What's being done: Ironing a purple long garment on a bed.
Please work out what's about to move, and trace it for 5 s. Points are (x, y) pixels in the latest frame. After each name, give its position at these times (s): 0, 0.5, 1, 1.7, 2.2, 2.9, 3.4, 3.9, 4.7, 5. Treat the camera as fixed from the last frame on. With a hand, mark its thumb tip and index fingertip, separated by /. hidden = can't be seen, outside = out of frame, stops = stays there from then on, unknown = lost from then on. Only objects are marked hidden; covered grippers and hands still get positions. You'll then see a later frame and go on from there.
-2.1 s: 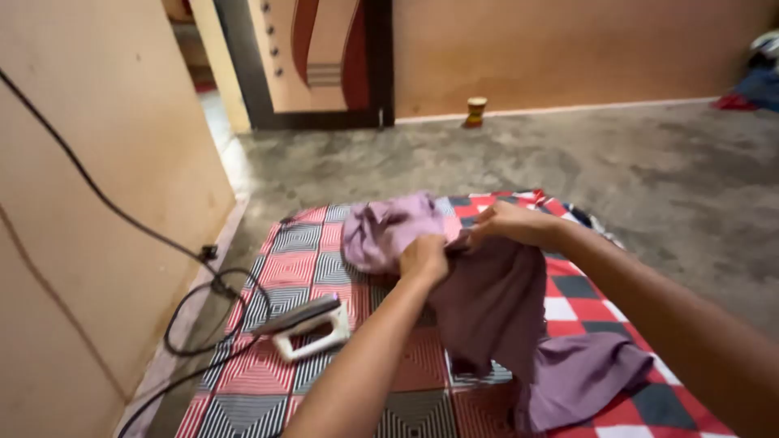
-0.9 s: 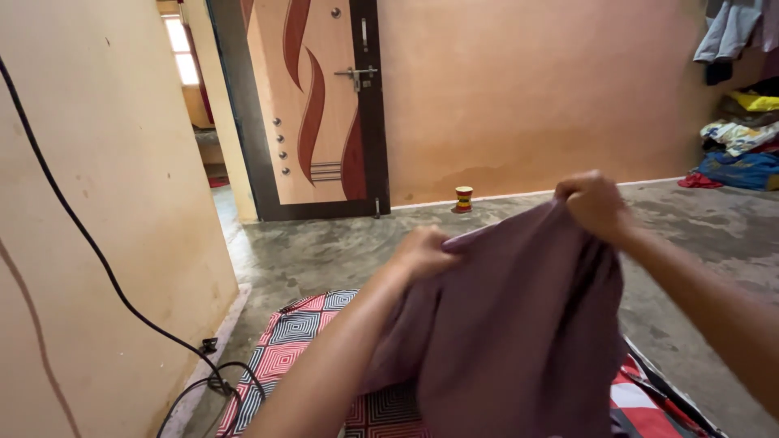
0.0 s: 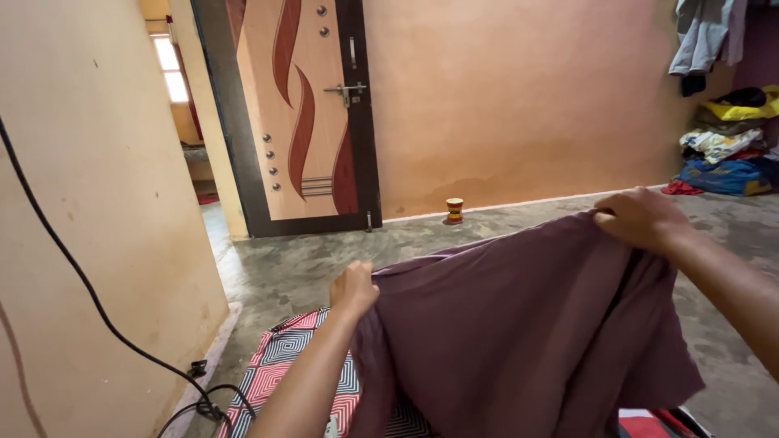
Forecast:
purple long garment: (511, 335) (526, 341) (504, 348) (495, 277) (490, 337) (477, 427) outside outside outside outside
left hand: (372, 282)/(371, 273) (372, 274)/(373, 271) (359, 280)/(361, 280) (336, 224)/(343, 213) (358, 329)/(362, 325) outside outside outside outside outside
right hand: (597, 218)/(593, 208) (608, 238)/(625, 228) (637, 251)/(641, 243) (631, 210)/(639, 170) (634, 332)/(616, 325) outside outside outside outside outside

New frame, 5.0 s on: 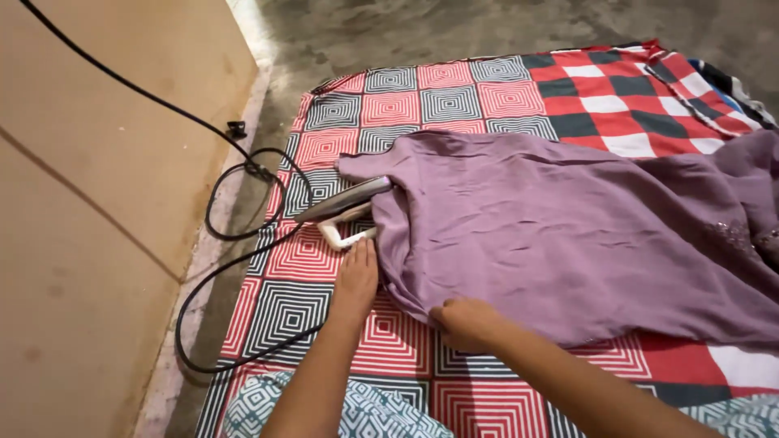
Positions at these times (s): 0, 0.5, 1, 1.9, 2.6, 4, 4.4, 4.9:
purple long garment: (554, 237) (553, 231) (569, 237) (572, 239) (566, 238) (561, 247) (567, 246) (574, 248)
white electric iron with black cord: (346, 212) (341, 208) (319, 224) (210, 293) (217, 292) stops
left hand: (367, 265)/(367, 240) (358, 244)/(355, 226) (338, 250)/(333, 251) (259, 297)/(256, 295) (356, 238)/(347, 242) (374, 329)/(367, 319) (412, 334)/(410, 316) (509, 350)/(503, 327)
right hand: (445, 334)/(438, 321) (431, 329)/(427, 314) (425, 318)/(425, 316) (430, 323)/(426, 317) (423, 309)/(423, 304) (614, 339)/(608, 322) (607, 336)/(598, 318) (606, 342)/(602, 322)

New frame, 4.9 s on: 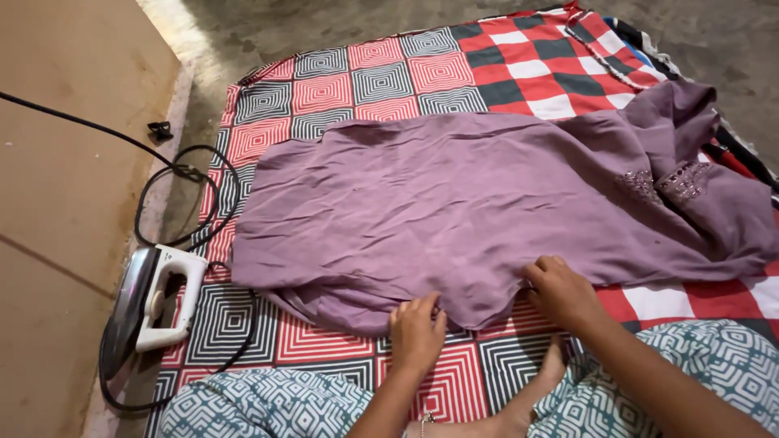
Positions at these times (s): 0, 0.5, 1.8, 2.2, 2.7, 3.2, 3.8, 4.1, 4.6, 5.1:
purple long garment: (493, 209) (493, 207) (492, 215) (497, 213) (496, 225) (490, 227) (470, 229) stops
left hand: (443, 313)/(437, 292) (464, 322)/(452, 294) (480, 338)/(496, 328) (459, 338)/(454, 326) (414, 347)/(422, 332) (370, 347)/(385, 331) (286, 303)/(282, 303) (248, 317)/(242, 319) (244, 340)/(243, 338) (306, 277)/(271, 294)
right hand: (530, 292)/(525, 274) (521, 291)/(513, 282) (636, 286)/(628, 271) (668, 269)/(663, 268) (671, 298)/(674, 294) (469, 331)/(472, 316) (424, 347)/(420, 338) (434, 341)/(430, 336) (428, 354)/(424, 344) (419, 348)/(426, 343)

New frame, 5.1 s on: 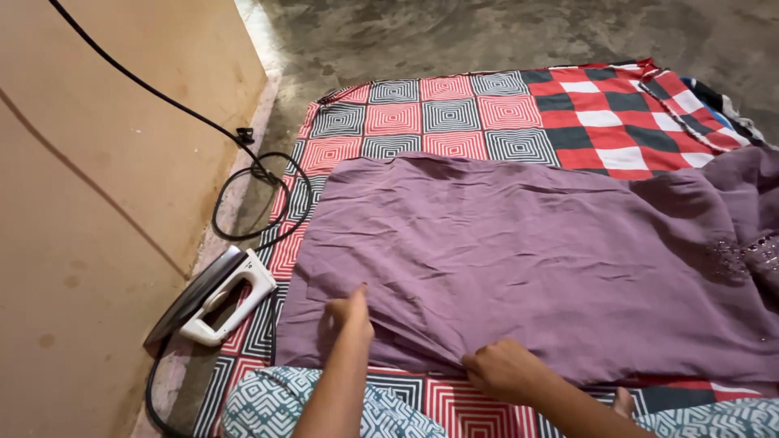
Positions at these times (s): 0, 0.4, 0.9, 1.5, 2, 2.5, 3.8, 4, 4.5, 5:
purple long garment: (542, 265) (530, 261) (532, 237) stops
white electric iron with black cord: (217, 299) (217, 299) (217, 299) (217, 288) (242, 223) (470, 238) (571, 306) (558, 303) (512, 285) (485, 284)
left hand: (362, 287)/(325, 298) (304, 313)/(300, 311) (276, 308)/(268, 305) (251, 288)/(249, 286) (265, 253)/(274, 241) (448, 243)/(442, 244) (431, 303)/(419, 281) (389, 298)/(357, 268) (334, 298)/(295, 276) (313, 282)/(293, 265)
right hand: (472, 377)/(478, 373) (453, 370)/(470, 358) (336, 315)/(331, 305) (370, 307)/(367, 303) (383, 269)/(363, 240) (502, 243)/(480, 193) (584, 302)/(577, 288) (568, 300)/(563, 294) (523, 283)/(527, 277) (501, 279)/(504, 272)

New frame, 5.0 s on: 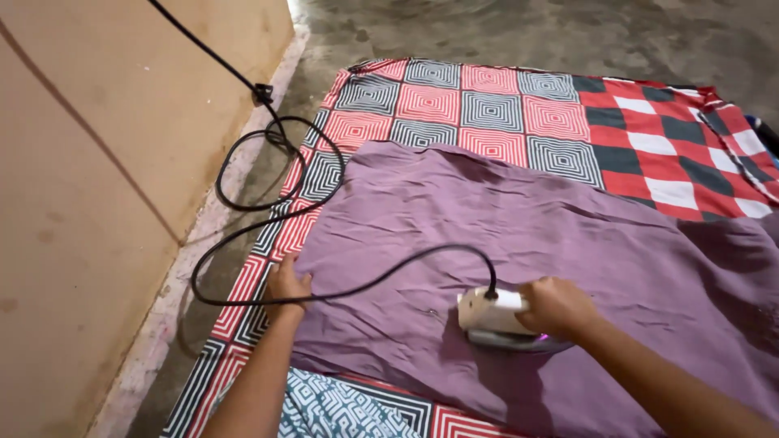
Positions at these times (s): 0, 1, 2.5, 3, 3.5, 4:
white electric iron with black cord: (506, 319) (445, 275) (306, 233) (358, 252) (381, 280) (305, 256)
left hand: (312, 275)/(293, 253) (303, 260)/(293, 269) (287, 261)/(260, 256) (283, 269)/(265, 262) (287, 291)/(273, 282) (279, 302)/(249, 290)
right hand: (523, 315)/(527, 306) (456, 266)/(460, 255) (306, 218)/(316, 212) (365, 238)/(369, 232) (387, 270)/(394, 261) (307, 237)/(318, 232)

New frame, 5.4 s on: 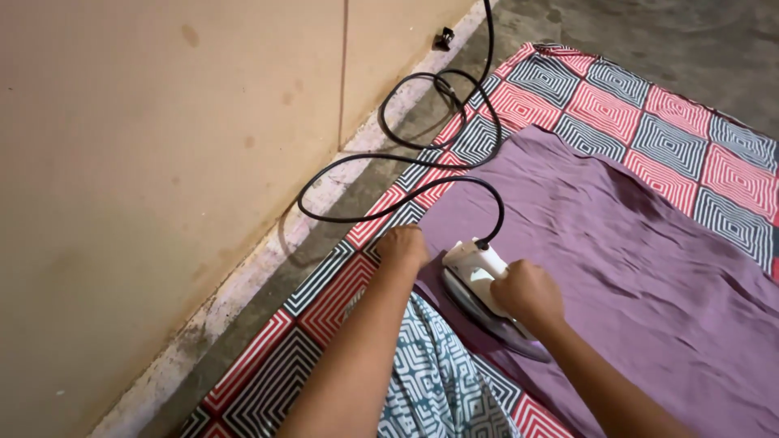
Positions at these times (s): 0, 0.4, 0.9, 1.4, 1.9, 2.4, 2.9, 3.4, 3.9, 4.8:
white electric iron with black cord: (489, 296) (501, 312) (504, 313) (547, 341) (580, 387) (609, 408) (537, 359) (463, 295) (410, 251) (489, 310)
left hand: (416, 248)/(412, 241) (401, 264)/(396, 242) (397, 263)/(391, 241) (407, 234)/(394, 228) (399, 255)/(373, 207) (385, 231)/(375, 226) (382, 246)/(369, 199) (381, 218)/(350, 176) (363, 185)/(355, 175) (393, 230)/(394, 234)
right hand: (503, 281)/(507, 281) (517, 301)/(519, 296) (522, 311)/(523, 304) (563, 329)/(568, 328) (601, 381)/(607, 376) (626, 401)/(638, 399) (556, 352)/(563, 347) (475, 283)/(483, 279) (414, 233)/(420, 230) (503, 303)/(514, 300)

